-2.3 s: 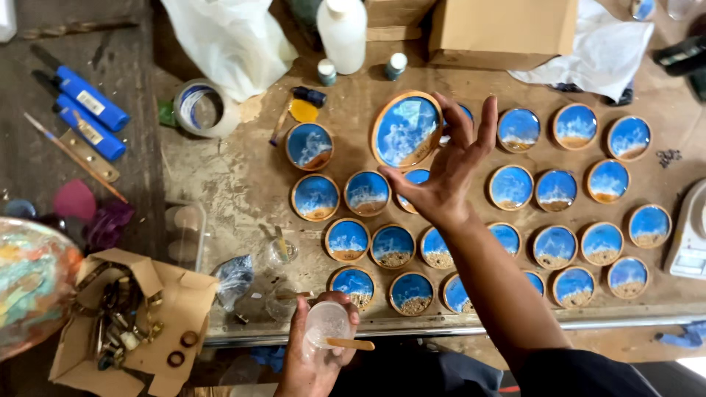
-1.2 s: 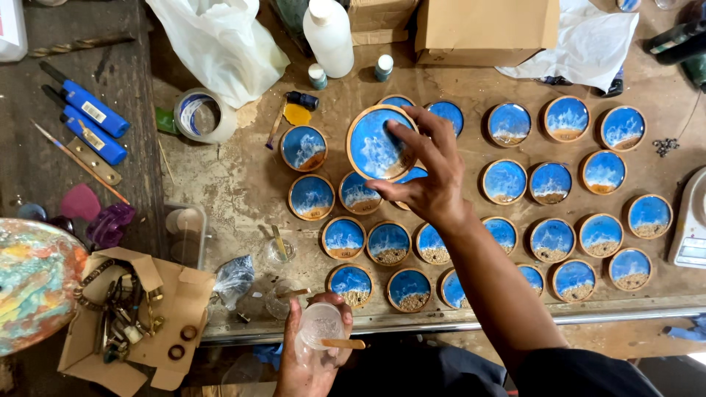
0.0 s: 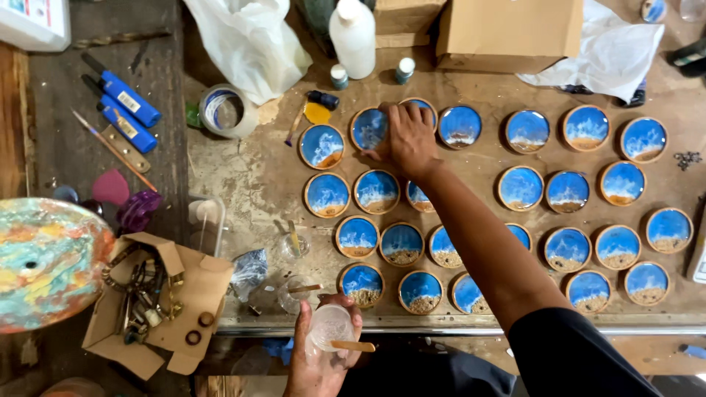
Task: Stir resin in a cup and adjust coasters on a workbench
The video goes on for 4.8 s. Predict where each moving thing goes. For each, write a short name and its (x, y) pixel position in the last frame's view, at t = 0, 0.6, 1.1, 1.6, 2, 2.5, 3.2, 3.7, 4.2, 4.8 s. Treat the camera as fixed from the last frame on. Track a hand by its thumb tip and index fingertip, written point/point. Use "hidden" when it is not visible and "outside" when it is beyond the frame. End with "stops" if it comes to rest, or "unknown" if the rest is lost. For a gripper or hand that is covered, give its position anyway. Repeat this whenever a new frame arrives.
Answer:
clear plastic mixing cup: (330, 329) (322, 326) (321, 325) (390, 335) (488, 342) (534, 323) (537, 322) (560, 321) (512, 339) (511, 330)
wooden stirring stick: (352, 345) (343, 340) (343, 341) (409, 356) (508, 362) (556, 342) (560, 342) (585, 341) (538, 356) (534, 348)
blue ocean coaster with yellowish wooden rim: (622, 183) (622, 183) (622, 183) (622, 183) (622, 183) (622, 183) (622, 183) (642, 182) (475, 189) (480, 191)
left hand: (306, 300)/(351, 305) (295, 298)/(340, 300) (296, 299)/(342, 301) (369, 299)/(414, 313) (461, 301)/(508, 319) (500, 285)/(547, 297) (502, 288)/(548, 296) (523, 287)/(572, 296) (478, 308)/(523, 312) (476, 296)/(523, 304)
right hand: (360, 156)/(381, 110) (325, 167)/(313, 137) (337, 154)/(339, 110) (604, 185)/(624, 160) (687, 180)/outside (648, 179)/(670, 146) (674, 146)/(687, 131) (629, 208)/(674, 166) (472, 216)/(487, 171) (651, 172)/(687, 113)

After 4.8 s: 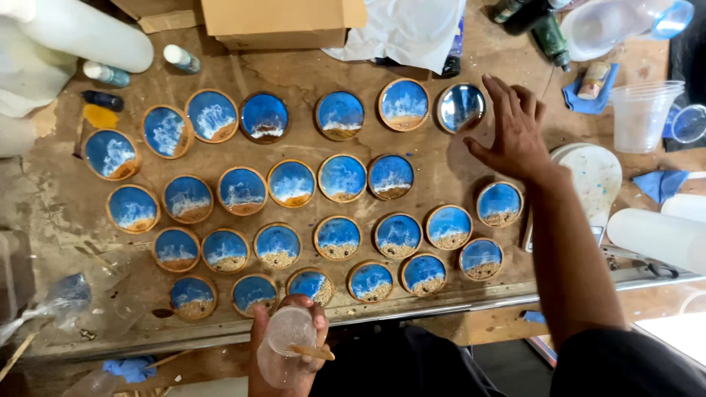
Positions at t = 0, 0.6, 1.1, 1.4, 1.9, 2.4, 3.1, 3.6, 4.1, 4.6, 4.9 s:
clear plastic mixing cup: (290, 336) (314, 331) (319, 330) (316, 329) (315, 320) (315, 320) (309, 323) (307, 325) (311, 321) stops
wooden stirring stick: (312, 352) (336, 347) (342, 347) (339, 344) (339, 337) (338, 335) (332, 340) (330, 342) (334, 340) stops
blue ocean coaster with light wooden rim: (461, 108) (457, 149) (451, 161) stops
blue ocean coaster with dark wooden rim: (390, 176) (390, 176) (390, 176) (470, 119) (467, 98) (467, 98) (568, 69) (499, 81) (475, 99) stops
left hand: (257, 305)/(310, 306) (278, 302)/(332, 301) (284, 299)/(338, 299) (281, 298)/(336, 299) (281, 289)/(336, 291) (279, 289)/(334, 290) (275, 294)/(328, 294) (272, 296)/(327, 295) (277, 293)/(331, 294) (283, 290)/(334, 294) (283, 293)/(335, 295)
right hand: (468, 144)/(487, 77) (446, 180)/(481, 123) (386, 206)/(396, 151) (452, 142)/(505, 95) (462, 115)/(502, 59) (462, 108)/(506, 52) (596, 73)/(608, 46) (520, 81)/(515, 55) (467, 127)/(494, 68) (449, 202)/(460, 161) (445, 198)/(455, 157)

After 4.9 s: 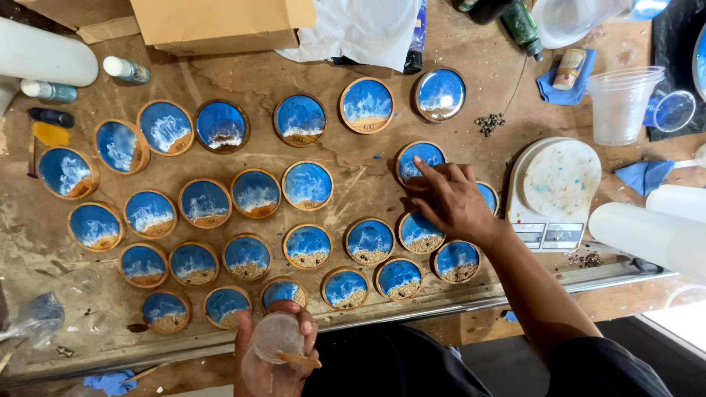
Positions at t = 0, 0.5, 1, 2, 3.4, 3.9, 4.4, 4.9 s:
clear plastic mixing cup: (275, 342) (273, 345) (271, 347) (273, 354) (275, 356) (253, 359) outside outside
wooden stirring stick: (299, 360) (296, 362) (295, 364) (297, 372) (299, 371) (279, 369) outside outside
blue ocean coaster with light wooden rim: (421, 165) (421, 165) (410, 169) (414, 239) (425, 174) (413, 165) stops
left hand: (242, 311)/(297, 311) (239, 313)/(295, 313) (236, 318)/(293, 316) (239, 325)/(295, 322) (239, 327)/(294, 323) (220, 331)/(272, 328) (186, 369)/(240, 370) outside
right hand: (414, 202)/(418, 160) (432, 196)/(442, 156) (411, 202)/(455, 140) (412, 294)/(527, 228) (426, 205)/(471, 149) (407, 204)/(423, 158) outside outside

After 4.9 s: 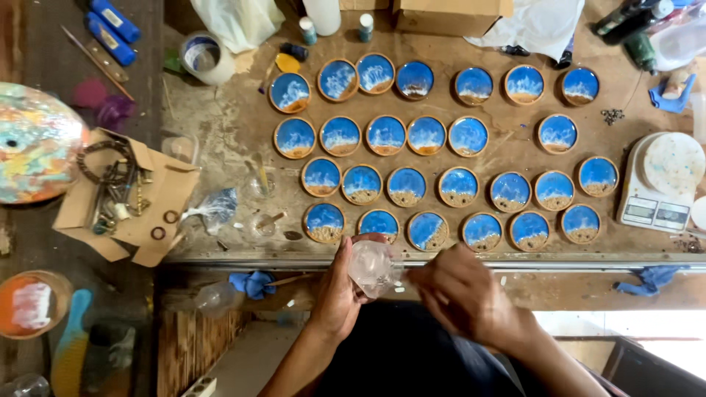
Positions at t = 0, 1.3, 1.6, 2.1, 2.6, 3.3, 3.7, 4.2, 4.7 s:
clear plastic mixing cup: (373, 267) (328, 256) (323, 250) (307, 253) (288, 243) (278, 247) (282, 257) stops
wooden stirring stick: (406, 280) (336, 284) (325, 285) (328, 253) (308, 250) (296, 257) (301, 268) stops
blue ocean coaster with light wooden rim: (338, 79) (338, 79) (338, 79) (338, 79) (338, 79) (312, 53) (320, 75) (322, 72) (317, 85)
left hand: (345, 238)/(383, 242) (304, 230)/(343, 229) (299, 223)/(335, 225) (282, 222)/(323, 226) (265, 212)/(308, 219) (254, 217)/(298, 227) (257, 226)/(303, 235) stops
right hand: (419, 282)/(411, 279) (349, 295)/(338, 286) (339, 294)/(326, 283) (362, 214)/(352, 181) (343, 108)/(343, 36) (307, 112)/(408, 5) (315, 144)/(440, 17) (317, 148)/(439, 11) (315, 158)/(434, 21)

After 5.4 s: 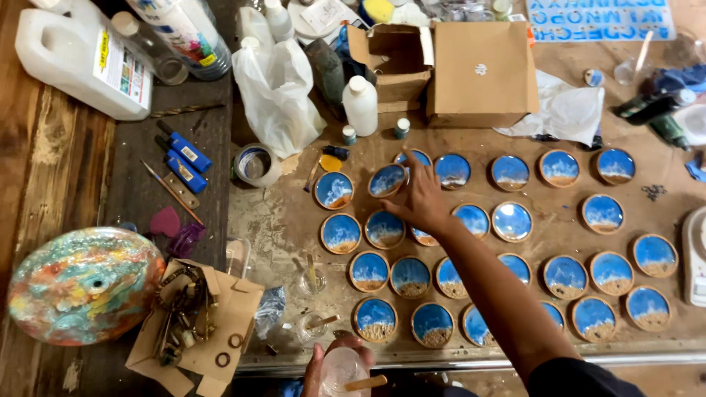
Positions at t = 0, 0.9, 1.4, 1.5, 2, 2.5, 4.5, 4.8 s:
clear plastic mixing cup: (344, 373) (331, 370) (321, 364) (315, 368) (325, 392) outside (345, 382) (337, 378)
wooden stirring stick: (365, 383) (354, 376) (341, 370) (334, 374) outside outside (362, 389) (354, 385)
blue ocean coaster with reddish wooden rim: (333, 190) (333, 190) (367, 230) (377, 258) (426, 379) (395, 383) (561, 226) (561, 226)
left hand: (317, 341)/(358, 344) (302, 345)/(344, 339) (291, 339)/(337, 327) (286, 341)/(333, 333) (298, 364)/(344, 355) (303, 373)/(349, 364) (319, 353)/(360, 347) (314, 354)/(353, 348)
right hand: (381, 202)/(404, 150) (331, 212)/(332, 158) (364, 268)/(431, 192) (379, 304)/(461, 213) outside/(573, 366) outside/(505, 348) unknown

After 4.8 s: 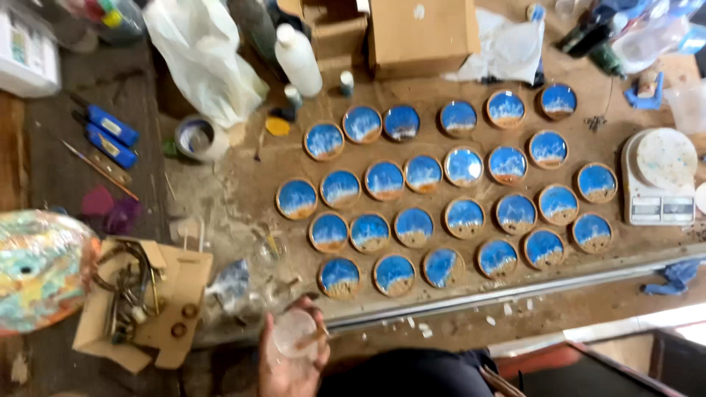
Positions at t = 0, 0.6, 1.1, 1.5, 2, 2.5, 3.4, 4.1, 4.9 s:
clear plastic mixing cup: (295, 334) (375, 335) (407, 318) (461, 286) (543, 308) (539, 306) (467, 325) (351, 385) outside
wooden stirring stick: (312, 339) (394, 337) (452, 329) (523, 322) (610, 314) (607, 313) (512, 353) (375, 365) (328, 390)
left hand: (270, 315)/(309, 304) (358, 303)/(391, 309) (388, 283)/(419, 289) (445, 251)/(477, 253) (515, 283)/(547, 283) (509, 284)/(540, 279) (444, 297)/(475, 296) (321, 359)/(359, 349) (275, 392)/(316, 371)
right hand: (493, 381)/(494, 363) (405, 344)/(398, 332) (448, 355)/(450, 345) (518, 307)/(525, 321) (627, 325)/(614, 315) (625, 326)/(610, 315) (534, 353)/(519, 344) (325, 295)/(307, 277) (276, 260)/(280, 243)

